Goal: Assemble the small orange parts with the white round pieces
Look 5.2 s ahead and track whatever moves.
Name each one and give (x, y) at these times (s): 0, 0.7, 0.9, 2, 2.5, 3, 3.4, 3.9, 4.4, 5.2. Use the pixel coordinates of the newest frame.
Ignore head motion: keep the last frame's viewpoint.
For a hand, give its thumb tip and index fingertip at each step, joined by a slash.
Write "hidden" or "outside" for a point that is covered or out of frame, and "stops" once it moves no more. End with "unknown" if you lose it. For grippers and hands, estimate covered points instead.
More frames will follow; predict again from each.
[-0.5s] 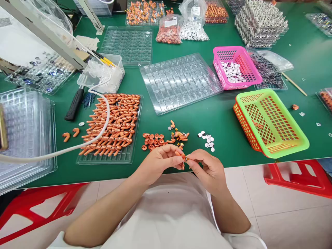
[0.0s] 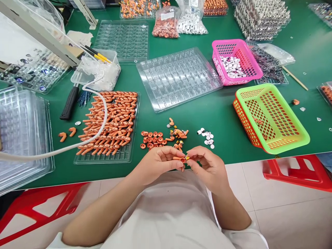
small orange earbud shell: (182, 160) (182, 158) (182, 158) (180, 155) (181, 152) (181, 165) (178, 159) (179, 159) (182, 156) (185, 153)
left hand: (185, 164)/(185, 158) (183, 160)/(187, 157) (185, 160)/(187, 157) (186, 160)/(188, 160) (188, 156)/(189, 160) (182, 163)/(184, 164) (180, 158)/(183, 155) (176, 164)/(187, 154) (183, 158)/(185, 152) (184, 157)/(187, 149)
right hand: (189, 161)/(188, 156) (189, 159)/(186, 158) (191, 158)/(186, 158) (190, 158)/(179, 158) (192, 157)/(182, 157) (191, 160)/(188, 157) (188, 166)/(180, 164) (190, 165)/(179, 162) (188, 160)/(188, 157) (191, 158)/(186, 156)

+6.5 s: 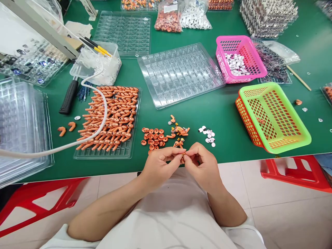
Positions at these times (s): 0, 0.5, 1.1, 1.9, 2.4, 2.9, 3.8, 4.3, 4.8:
small orange earbud shell: (183, 159) (184, 158) (185, 150) (187, 151) (188, 149) (187, 153) (189, 158) stops
left hand: (183, 157)/(188, 153) (182, 158)/(187, 156) (186, 147)/(187, 145) (188, 150)/(189, 147) (185, 151)/(189, 147) (185, 154)/(189, 154) (182, 158)/(189, 159) stops
right hand: (186, 157)/(187, 159) (185, 158)/(188, 161) (184, 156)/(185, 154) (190, 156)/(189, 154) (190, 156)/(188, 149) (191, 157)/(189, 152) (194, 159)/(189, 153) (192, 161)/(189, 153) (191, 162)/(189, 152)

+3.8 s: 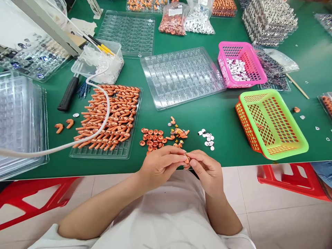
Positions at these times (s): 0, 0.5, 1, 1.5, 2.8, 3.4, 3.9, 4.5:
left hand: (181, 160)/(188, 162) (180, 161)/(188, 163) (180, 161)/(186, 163) (180, 161)/(185, 162) (179, 163)/(187, 163) (187, 164)/(183, 167) (187, 163)/(184, 165) (190, 163)/(188, 160)
right hand: (192, 162)/(188, 156) (191, 164)/(188, 156) (189, 165)/(188, 155) (189, 165)/(186, 156) (187, 165)/(184, 160) (190, 169)/(185, 163) (190, 168)/(183, 163) (193, 163)/(188, 155)

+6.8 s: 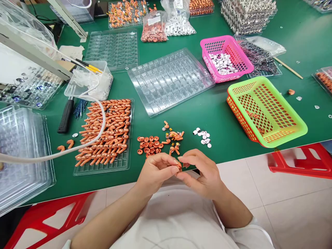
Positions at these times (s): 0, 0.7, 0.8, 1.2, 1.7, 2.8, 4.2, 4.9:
left hand: (179, 169)/(175, 165) (177, 168)/(177, 164) (182, 174)/(180, 163) (186, 177)/(184, 157) (187, 179)/(184, 160) (181, 177)/(179, 153) (176, 166)/(179, 168) (184, 178)/(185, 158)
right hand: (180, 173)/(178, 160) (182, 170)/(173, 159) (182, 169)/(174, 159) (183, 171)/(174, 161) (184, 174)/(174, 165) (179, 168)/(173, 159) (177, 171)/(169, 160) (182, 175)/(174, 168)

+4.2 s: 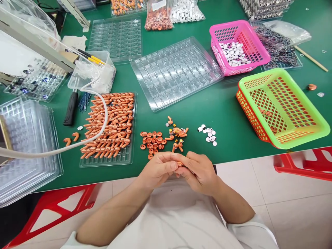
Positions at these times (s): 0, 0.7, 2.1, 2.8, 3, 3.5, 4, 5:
small orange earbud shell: (179, 165) (182, 167) (182, 158) (111, 156) (110, 158) (113, 158) (115, 156) (119, 151)
small orange earbud shell: (181, 146) (181, 146) (181, 146) (181, 146) (181, 146) (181, 146) (181, 146) (188, 156)
left hand: (179, 165)/(182, 166) (187, 177)/(189, 156) (179, 165)/(182, 163) (108, 159)/(113, 156) (115, 157)/(117, 155) (119, 153)/(120, 155) (126, 154)/(124, 154) (180, 157)/(185, 151)
right hand: (180, 169)/(172, 158) (185, 173)/(177, 166) (179, 161)/(180, 161) (183, 159)/(180, 162) (184, 160)/(180, 163) (183, 162)/(180, 164) (184, 161)/(181, 165) (189, 161)/(188, 157)

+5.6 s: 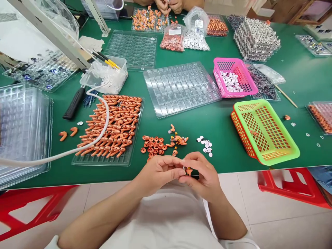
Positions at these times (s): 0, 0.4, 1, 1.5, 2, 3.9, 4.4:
small orange earbud shell: (189, 171) (189, 168) (191, 166) (189, 170) (187, 170) (190, 189) hidden
left hand: (187, 171)/(189, 169) (185, 168)/(190, 166) (183, 166)/(187, 166) (180, 165)/(184, 164) (179, 164)/(184, 166) unknown
right hand: (181, 180)/(181, 163) (188, 171)/(182, 163) (188, 167)/(188, 170) (189, 162)/(189, 165) (185, 162)/(187, 167) (184, 182)/(187, 184) (189, 192)/(192, 194)

